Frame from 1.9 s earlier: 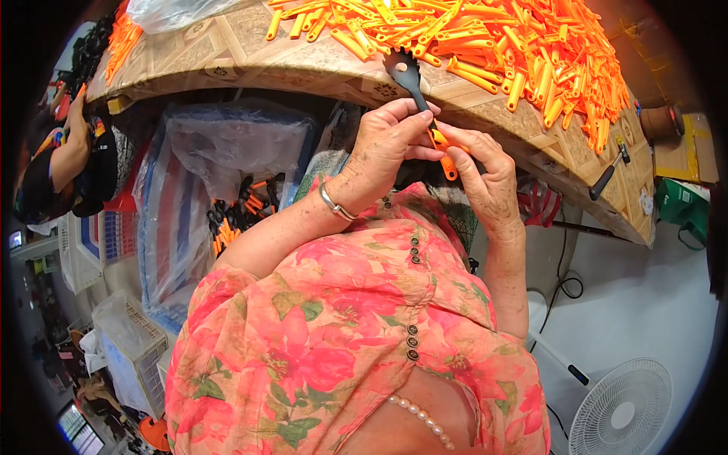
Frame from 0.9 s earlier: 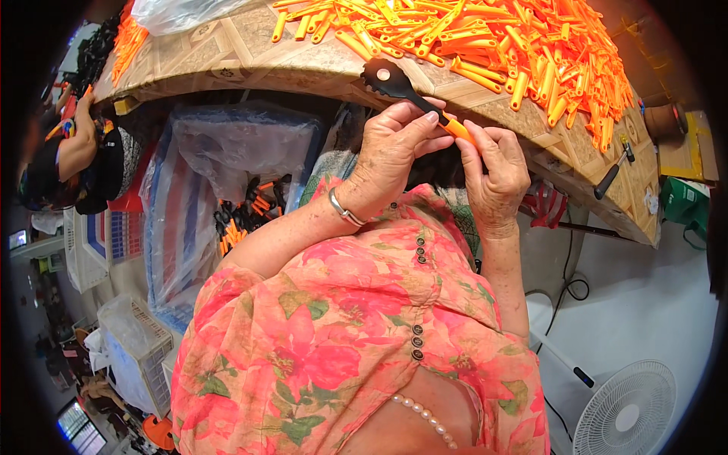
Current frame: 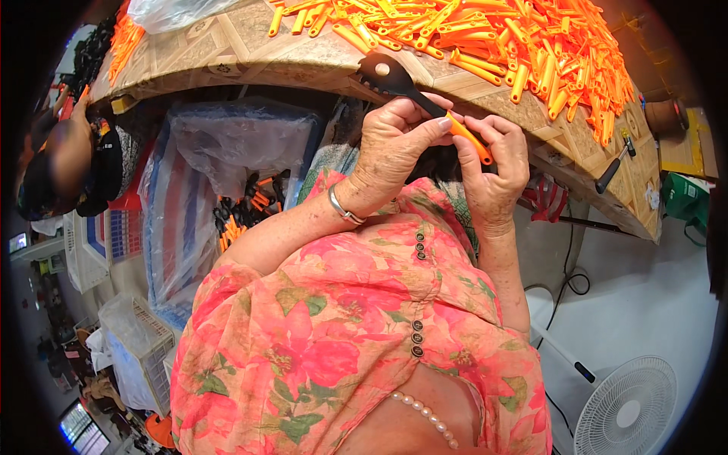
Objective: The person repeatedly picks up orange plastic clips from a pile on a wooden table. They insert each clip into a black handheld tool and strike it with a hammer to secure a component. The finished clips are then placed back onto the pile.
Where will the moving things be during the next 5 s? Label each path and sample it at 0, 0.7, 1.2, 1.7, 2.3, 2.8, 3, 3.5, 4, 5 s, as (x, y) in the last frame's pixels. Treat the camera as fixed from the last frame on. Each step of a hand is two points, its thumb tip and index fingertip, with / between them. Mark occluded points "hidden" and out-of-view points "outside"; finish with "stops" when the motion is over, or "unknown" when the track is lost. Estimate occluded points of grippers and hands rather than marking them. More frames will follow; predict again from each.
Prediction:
black pasta spoon with orange handle: (423, 101) (429, 114) (441, 164) (425, 136) (437, 111) (432, 97) (431, 99) (433, 95) (386, 131) hidden
orange plastic handle half: (469, 138) (467, 155) (496, 164) (453, 101) (453, 79) (448, 68) (446, 68) (447, 68) (418, 91) hidden
small hammer with black grip: (615, 164) (615, 164) (615, 164) (615, 164) (632, 174) (487, 124) (495, 118) (483, 106) (632, 149) (625, 142)
left hand: (444, 121)/(448, 105) (449, 138)/(456, 121) (434, 137)/(462, 133) (440, 132)/(453, 129) (439, 116)/(450, 115) (438, 99)/(445, 108) (436, 98)/(443, 105) (438, 95)/(445, 104) (397, 126)/(415, 116) (253, 89)/(252, 76)
right hand: (457, 137)/(469, 123) (456, 151)/(462, 156) (495, 173)/(495, 170) (535, 106)/(542, 94) (618, 179)/(626, 168) (493, 167)/(494, 127) (498, 161)/(500, 118) (494, 141)/(490, 98) (614, 155)/(631, 146) (610, 138)/(617, 135)

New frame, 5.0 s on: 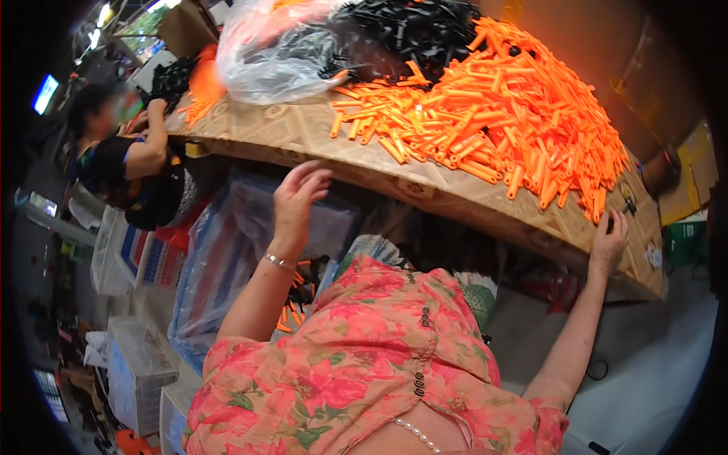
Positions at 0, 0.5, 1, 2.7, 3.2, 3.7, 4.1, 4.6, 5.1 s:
black pasta spoon head: hidden hidden hidden hidden hidden (372, 54) (372, 65) (517, 179) (514, 217)
orange plastic handle half: hidden hidden hidden (518, 190) (520, 184) (535, 180) (536, 189) (543, 196) (545, 211)
left hand: (316, 176)/(316, 165) (451, 99)/(453, 84) (445, 95)/(443, 91) (393, 69)/(373, 62) (386, 71)/(376, 68) (375, 59)/(371, 50) (378, 58)/(381, 57) (501, 181)/(508, 194) (501, 218)/(505, 244)
right hand: (607, 215)/(614, 210) (605, 218)/(613, 212) (603, 217)/(612, 211) (508, 196)/(518, 185) (520, 195)/(528, 176) (533, 191)/(534, 182) (528, 191)/(532, 183) (531, 196)/(527, 189) (525, 209)/(506, 206)

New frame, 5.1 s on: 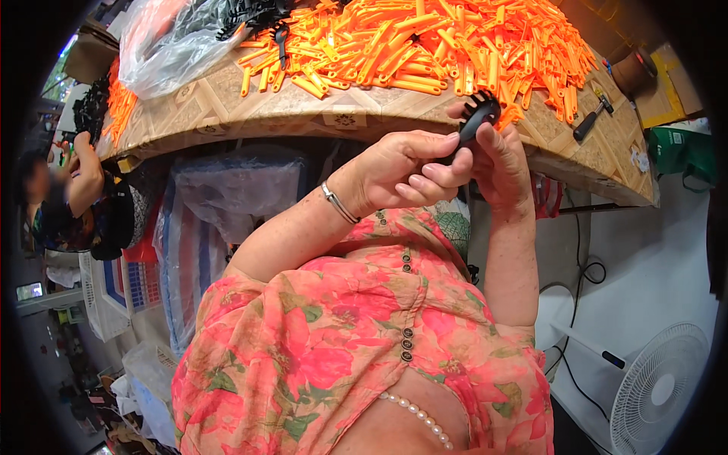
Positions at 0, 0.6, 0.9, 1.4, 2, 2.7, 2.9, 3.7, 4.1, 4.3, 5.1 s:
black pasta spoon head: (470, 129) (426, 111) (408, 106) (399, 105) (401, 111) (401, 107) (404, 106) (412, 124) (395, 114) (398, 117) (413, 178)
orange plastic handle half: (508, 116) (491, 122) (471, 130) (467, 132) (463, 150) (466, 151) (470, 154) (459, 155) (453, 156) (460, 164) (455, 149)
left hand: (453, 132)/(464, 163) (440, 127)/(455, 138) (428, 119)/(439, 118) (424, 119)/(434, 115) (430, 129)/(441, 117) (435, 137)/(444, 120) (443, 149)/(446, 127) (444, 163)/(447, 151) (433, 148)/(437, 133) (436, 155)/(441, 140) (429, 185)/(450, 177)
right hand: (482, 117)/(458, 116) (482, 115)/(467, 107) (481, 136)/(472, 123) (474, 144)/(471, 129) (462, 153)/(465, 138) (461, 154)/(467, 142) (459, 153)/(466, 142) (450, 160)/(450, 158) (449, 151)/(448, 149) (451, 157)/(453, 163) (450, 149)/(455, 148)

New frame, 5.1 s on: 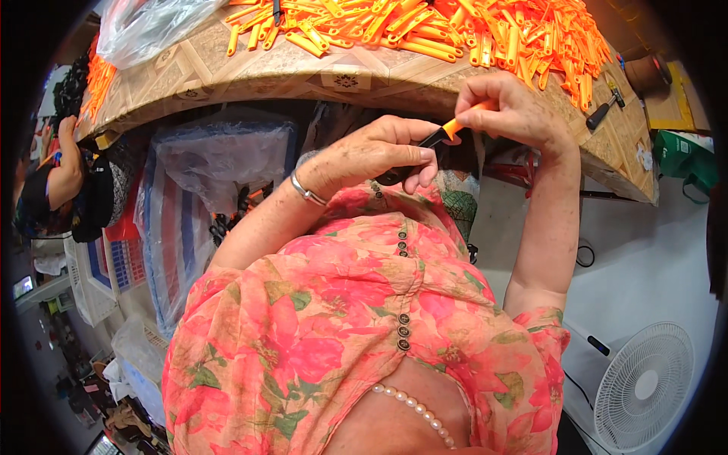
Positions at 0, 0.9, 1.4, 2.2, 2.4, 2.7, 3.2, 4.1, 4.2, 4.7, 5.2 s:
small hammer with black grip: (605, 107) (608, 107) (617, 115) (483, 117) (468, 113) (467, 109) (528, 96) (605, 122) stops
black pasta spoon head: (419, 149) (399, 125) (405, 120) (403, 120) (403, 120) (403, 120) (401, 125) (443, 123) (451, 84) (379, 70) (380, 73)
orange plastic handle half: (466, 122) (420, 66) (422, 63) (422, 63) (423, 58) (421, 62) (427, 68) (485, 134) (504, 125) (450, 106) (447, 111)
left hand: (438, 159)/(459, 151) (412, 104)/(427, 99) (415, 99)/(431, 99) (415, 97)/(429, 99) (414, 96)/(428, 97) (413, 96)/(426, 98) (416, 102)/(432, 102) (436, 125)/(458, 96) (436, 105)/(449, 72) (405, 78)/(420, 76) (407, 81)/(418, 80)
right hand: (462, 121)/(466, 120) (590, 110)/(600, 103) (602, 123)/(619, 117) (492, 165)/(497, 127) (488, 160)/(491, 123) (491, 156)/(490, 117) (527, 141)/(543, 116) (488, 129)/(483, 124) (506, 122)/(499, 118) (509, 99)/(505, 98) (551, 91)/(553, 91)

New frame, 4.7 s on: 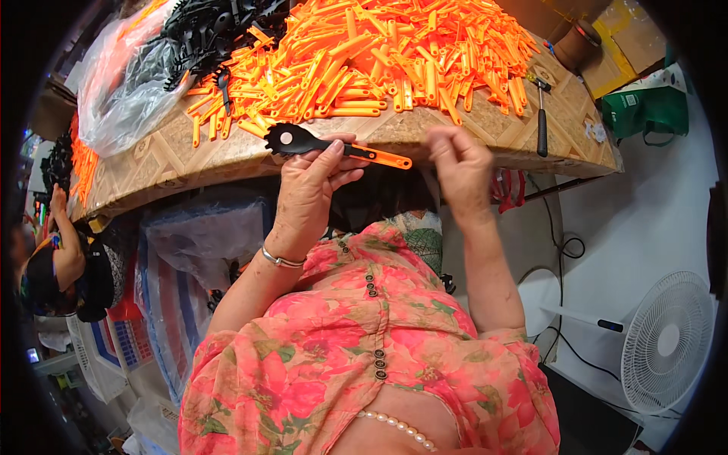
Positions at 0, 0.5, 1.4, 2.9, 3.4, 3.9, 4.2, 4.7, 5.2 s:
black pasta spoon head: (314, 143) (317, 145) (324, 148) (327, 150) (344, 153) (361, 212) (347, 229) (361, 216) (351, 188)
orange plastic handle half: hidden (473, 100) (392, 156) (396, 181) (394, 187) (421, 209) (410, 199) (395, 172) (364, 132)
left hand: (336, 145)/(351, 139) (339, 147)/(351, 142) (348, 149)/(362, 144) (371, 176)/(375, 155) (380, 186)/(385, 166) (372, 194)/(393, 158) (372, 193)/(402, 219) (375, 192)/(398, 190) (356, 165)/(371, 155)
right hand: (434, 133)/(432, 133) (479, 109)/(483, 107) (407, 170)/(404, 151) (391, 187)/(391, 182) (394, 189)/(388, 199) (422, 201)/(426, 218) (411, 203)/(409, 202) (400, 176)/(394, 167) (538, 116)/(550, 110)

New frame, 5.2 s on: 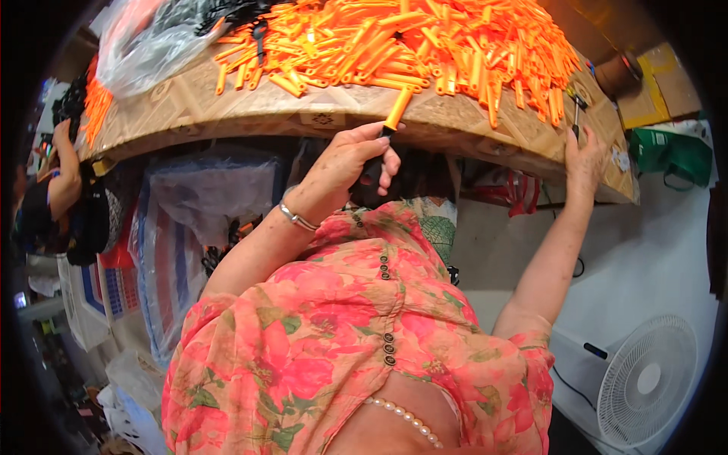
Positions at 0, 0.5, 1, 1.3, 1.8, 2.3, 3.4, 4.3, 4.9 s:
small hammer with black grip: (576, 123) (496, 128) (433, 130) (436, 126) (529, 148) (598, 136) (586, 129) stops
black pasta spoon head: (259, 36) (259, 36) (259, 36) (259, 36) (259, 36) (259, 36) (251, 33) (331, 63) (381, 96)
orange plastic handle half: hidden hidden hidden hidden hidden hidden hidden (494, 104) (431, 143)
left hand: (385, 139)/(401, 132) (388, 131)/(404, 132) (389, 129)/(402, 136) (389, 130)/(403, 133) (362, 147)/(373, 110) (187, 243)/(180, 245) (256, 42)/(235, 30) (336, 63)/(343, 57) (397, 108)/(398, 106)
right hand: (569, 129)/(581, 125) (505, 167)/(509, 131) (460, 169)/(453, 130) (458, 162)/(456, 123) (521, 169)/(535, 145) (588, 141)/(600, 133) (542, 154)/(542, 137) (499, 114)/(504, 113) (433, 159)/(442, 153)

